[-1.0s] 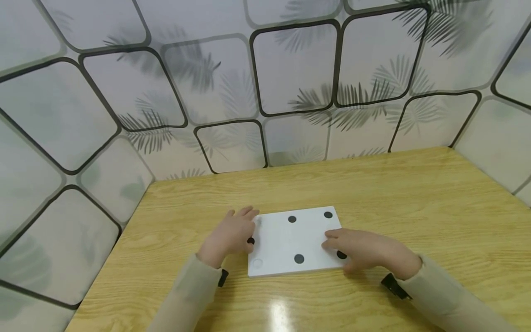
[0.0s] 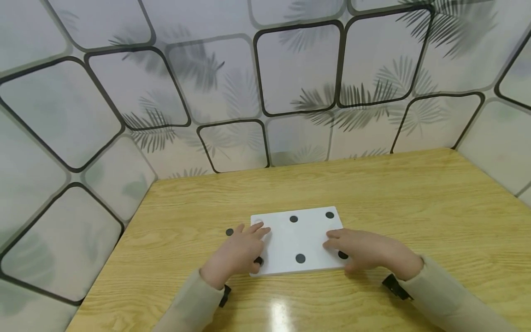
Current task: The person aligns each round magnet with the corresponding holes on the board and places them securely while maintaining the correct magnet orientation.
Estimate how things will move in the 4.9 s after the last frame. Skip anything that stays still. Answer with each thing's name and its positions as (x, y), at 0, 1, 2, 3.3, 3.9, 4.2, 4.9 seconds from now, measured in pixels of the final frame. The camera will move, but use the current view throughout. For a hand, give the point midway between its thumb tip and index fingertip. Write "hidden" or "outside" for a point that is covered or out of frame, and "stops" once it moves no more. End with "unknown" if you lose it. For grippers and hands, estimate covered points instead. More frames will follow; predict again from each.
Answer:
left hand: (254, 264) (254, 267) (249, 250) (231, 232) stops

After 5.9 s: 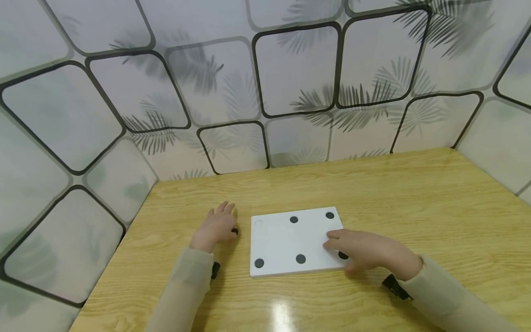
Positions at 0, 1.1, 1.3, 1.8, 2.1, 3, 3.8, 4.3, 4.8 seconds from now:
round black magnet: (235, 231) (250, 222) (253, 221) (257, 222) (258, 222) (259, 223) hidden hidden hidden
left hand: (231, 236) (247, 226) (249, 225) (254, 226) (255, 227) (259, 226) (268, 226) (269, 232) (271, 230)

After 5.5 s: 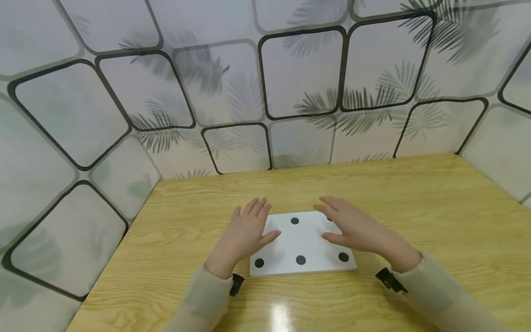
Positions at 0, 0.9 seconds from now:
right hand: (318, 220) (308, 204)

